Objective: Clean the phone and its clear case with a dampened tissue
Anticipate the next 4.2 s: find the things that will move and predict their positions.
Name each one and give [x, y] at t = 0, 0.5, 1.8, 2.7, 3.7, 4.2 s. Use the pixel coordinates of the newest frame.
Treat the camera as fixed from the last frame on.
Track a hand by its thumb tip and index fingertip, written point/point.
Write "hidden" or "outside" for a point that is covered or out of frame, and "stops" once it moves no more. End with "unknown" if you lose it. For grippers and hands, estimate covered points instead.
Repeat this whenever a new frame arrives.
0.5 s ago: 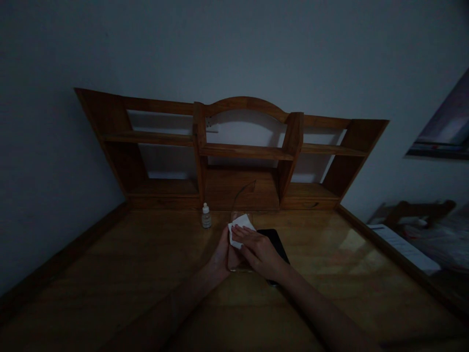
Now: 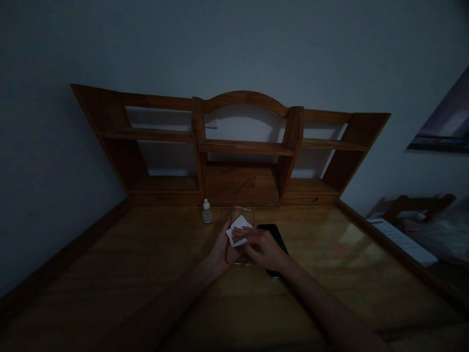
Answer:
white tissue: [239, 231] [250, 216] [236, 233] [244, 253] [245, 240] [251, 224]
left hand: [236, 219]/[249, 220] [242, 220]/[256, 218] [233, 219]/[247, 216] [231, 217]/[243, 212] [222, 216]/[230, 208] [232, 218]/[240, 210]
right hand: [244, 246]/[230, 242] [250, 230]/[243, 214] [239, 253]/[224, 243] [251, 254]/[242, 260] [252, 257]/[245, 257] [254, 240]/[248, 233]

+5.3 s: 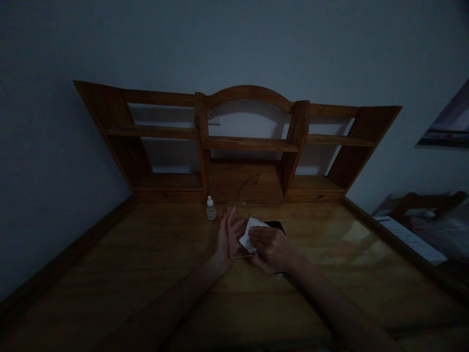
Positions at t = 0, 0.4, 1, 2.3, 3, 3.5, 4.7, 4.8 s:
clear phone case: [241, 231] [235, 229] [239, 231] [245, 235] [250, 237] stops
white tissue: [251, 234] [247, 239] [236, 242] [246, 220] [252, 215] [254, 213] [262, 208] [255, 210]
left hand: [228, 214]/[235, 207] [224, 214]/[233, 208] [228, 214]/[238, 207] [240, 217]/[251, 217] [245, 219]/[259, 216] [244, 218]/[256, 217] stops
right hand: [255, 253]/[249, 251] [257, 260]/[243, 255] [245, 263]/[228, 255] [248, 240]/[238, 225] [253, 229]/[246, 213] [260, 226]/[250, 210] [267, 220]/[258, 215] [262, 224]/[252, 213]

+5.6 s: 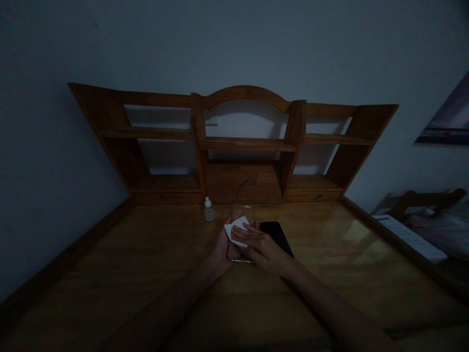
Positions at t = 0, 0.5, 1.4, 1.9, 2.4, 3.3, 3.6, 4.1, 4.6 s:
white tissue: [237, 231] [235, 250] [250, 247] [250, 252] [250, 248] [258, 226] [261, 213] [260, 212] [257, 220]
right hand: [244, 250]/[229, 237] [244, 255]/[238, 267] [256, 238]/[262, 253] [252, 251]/[250, 258] [253, 251]/[250, 256] [262, 232]/[259, 233] [264, 224]/[258, 220] [262, 226]/[257, 223] [258, 232]/[255, 232]

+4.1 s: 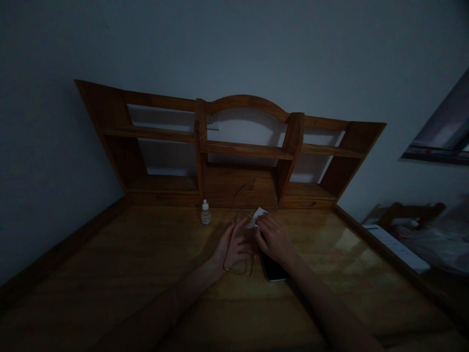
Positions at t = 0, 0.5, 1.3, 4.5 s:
clear phone case: [241, 242] [241, 243] [235, 238] [241, 232]
white tissue: [257, 217] [253, 224] [256, 235] hidden
left hand: [236, 223]/[247, 220] [235, 223]/[246, 220] [228, 221]/[236, 218] [238, 225]/[241, 217]
right hand: [258, 231]/[253, 228] [254, 236]/[251, 236] [265, 222]/[256, 231] unknown

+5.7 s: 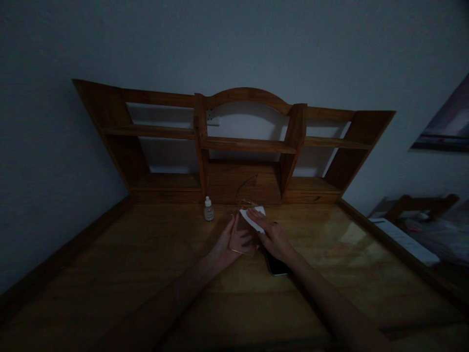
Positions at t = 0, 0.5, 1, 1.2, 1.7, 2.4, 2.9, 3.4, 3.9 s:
white tissue: [253, 218] [262, 209] [255, 215] [250, 220] [245, 223] [242, 224] [238, 229] [236, 238] [239, 240]
right hand: [258, 232]/[247, 215] [263, 219]/[259, 203] [258, 229]/[250, 209] [253, 235]/[244, 216] [248, 239]/[241, 217] [245, 240]/[238, 220] [243, 246]/[232, 227] [242, 256]/[227, 242] [244, 256]/[229, 248]

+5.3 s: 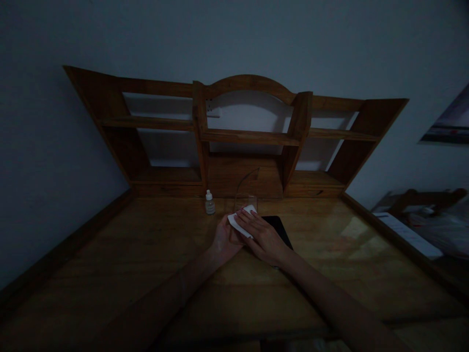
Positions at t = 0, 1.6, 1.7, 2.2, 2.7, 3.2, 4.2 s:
white tissue: [242, 220] [240, 233] [241, 233] [253, 237] [253, 235] [254, 234] [258, 207]
right hand: [246, 238]/[236, 218] [248, 248]/[232, 243] [249, 248]/[233, 243] [257, 242]/[244, 244] [257, 239]/[246, 244] [258, 239]/[247, 242] [263, 218]/[252, 203]

